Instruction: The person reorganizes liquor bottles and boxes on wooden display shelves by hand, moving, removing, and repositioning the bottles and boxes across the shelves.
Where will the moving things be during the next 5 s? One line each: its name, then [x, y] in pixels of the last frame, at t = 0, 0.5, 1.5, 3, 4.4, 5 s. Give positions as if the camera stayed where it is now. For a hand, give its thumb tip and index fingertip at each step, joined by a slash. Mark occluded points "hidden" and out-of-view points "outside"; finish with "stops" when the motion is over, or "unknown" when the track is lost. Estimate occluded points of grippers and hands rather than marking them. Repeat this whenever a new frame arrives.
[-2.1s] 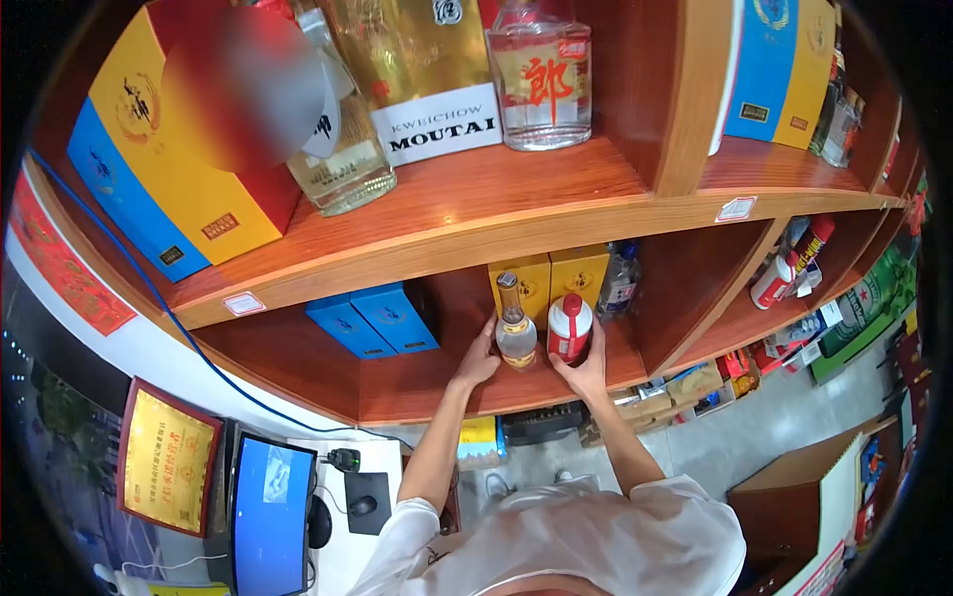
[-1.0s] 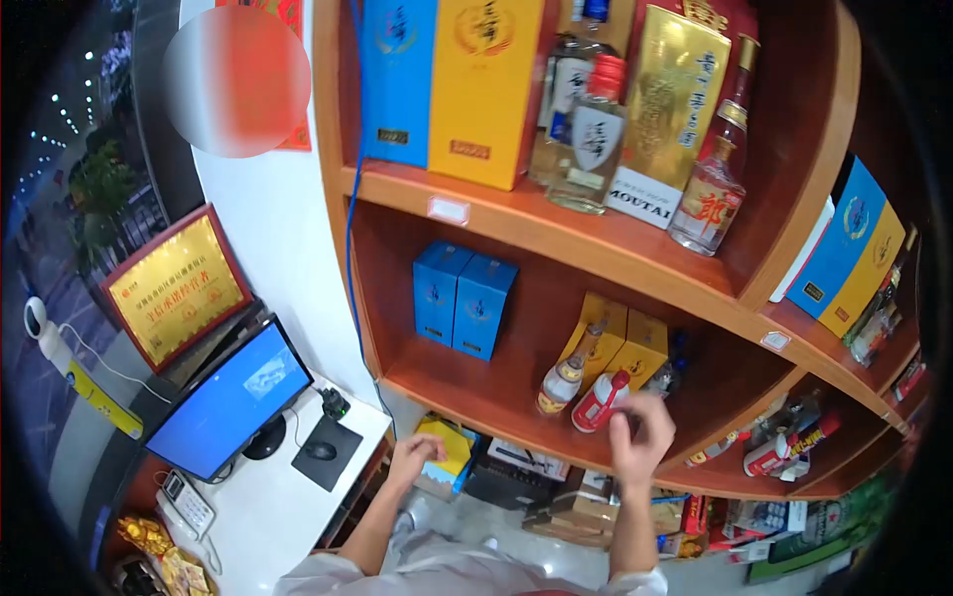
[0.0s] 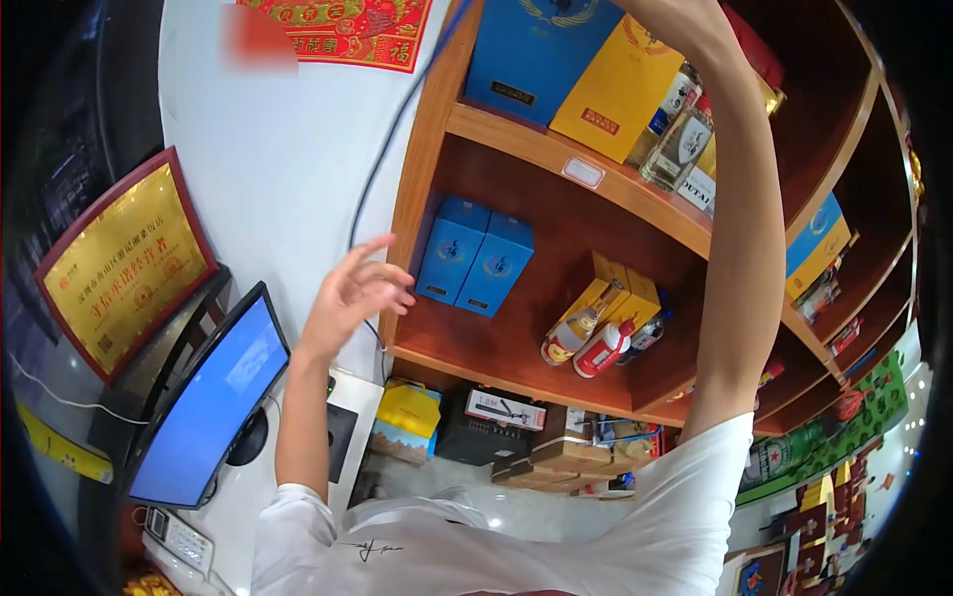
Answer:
tall blue liquor box: [532, 52] [617, 156] [438, 285] [423, 273] stops
left hand: [392, 290]/[387, 234] [478, 379]/[455, 278] [448, 337]/[452, 349] [556, 362]/[545, 339] [587, 356]/[568, 329] [589, 355]/[569, 328]
right hand: outside [787, 73]/[773, 27] [441, 292]/[469, 248] [609, 392]/[622, 381] [604, 380]/[619, 359] [605, 376]/[617, 360]

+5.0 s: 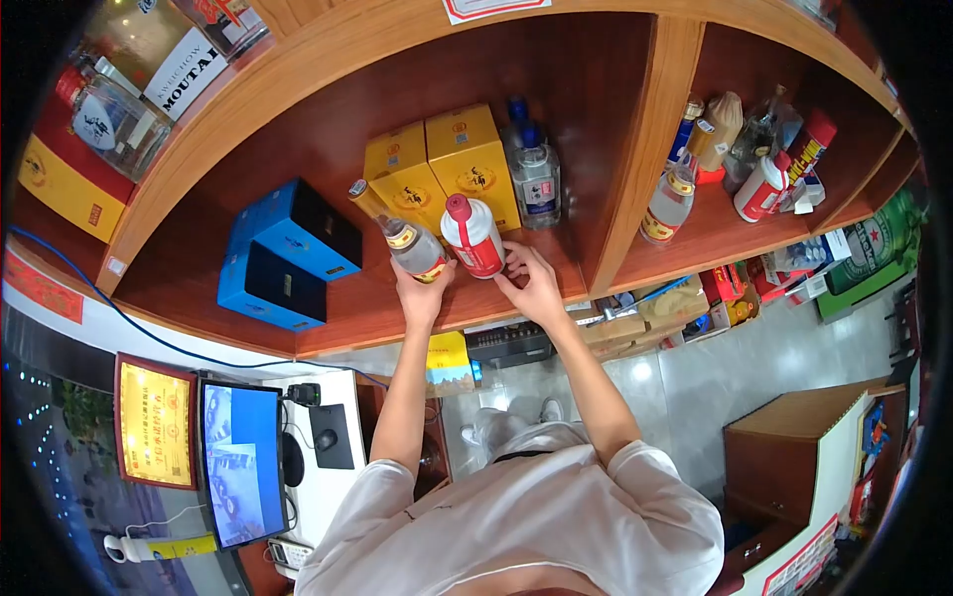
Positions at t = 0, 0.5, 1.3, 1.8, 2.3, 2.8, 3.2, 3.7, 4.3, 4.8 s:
white bottle with red label and cap: [474, 237] [474, 239] [473, 238] [472, 231] [488, 236] [589, 402] [728, 473] [812, 425] [872, 307] [879, 198]
clear long-neck bottle with gold label: [411, 244] [410, 245] [411, 246] [409, 243] [409, 244] [419, 253] [438, 258] [438, 258] hidden hidden
left hand: [454, 262]/[411, 245] [451, 264]/[403, 240] [453, 264]/[409, 245] [450, 267]/[406, 247] [455, 266]/[413, 246] [436, 291]/[397, 274] [699, 449]/[697, 415] [814, 444]/[817, 416] [880, 318]/[873, 295] [886, 215]/[874, 194]
right hand: [498, 276]/[505, 244] [497, 276]/[509, 238] [496, 274]/[504, 240] [449, 266]/[486, 206] [463, 266]/[500, 219] [567, 430]/[599, 385] [710, 491]/[726, 462] [797, 434]/[810, 419] [862, 318]/[866, 304] [880, 206]/[882, 197]

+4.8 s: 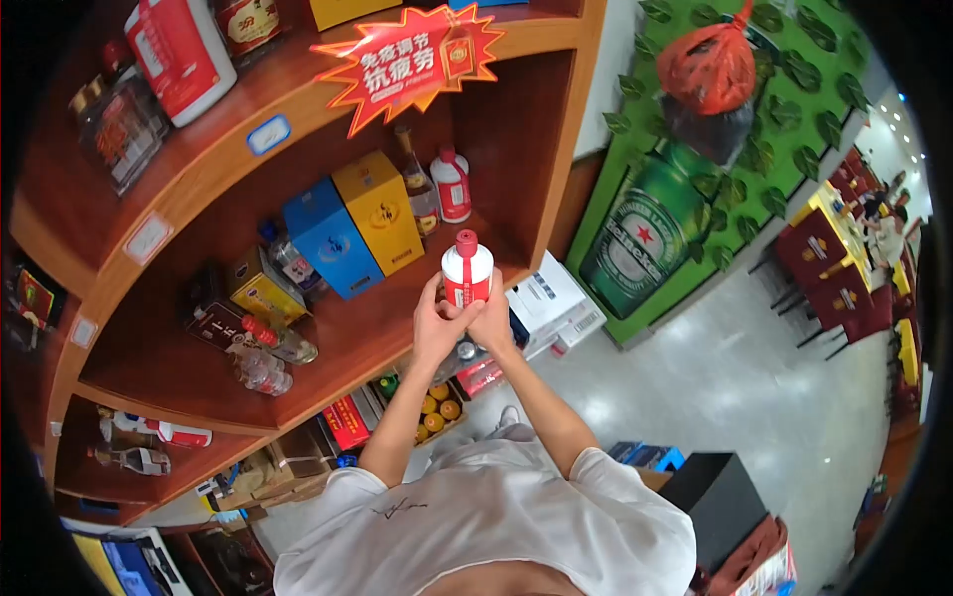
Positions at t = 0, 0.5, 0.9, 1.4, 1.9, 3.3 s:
white bottle with red label and cap: [466, 274] [467, 230] [466, 217] [466, 206] stops
tall yellow liquor box: [380, 212] [380, 212] [380, 212] [380, 212] [380, 212] [418, 265]
left hand: [479, 307]/[447, 275] [480, 250]/[445, 232] [476, 240]/[446, 225] [475, 226]/[447, 214] [475, 238]/[445, 220] [429, 310]/[426, 264]
right hand: [444, 306]/[479, 265] [448, 252]/[478, 213] [464, 243]/[494, 207] [483, 244]/[487, 221] [479, 241]/[486, 223] [475, 253]/[477, 240]

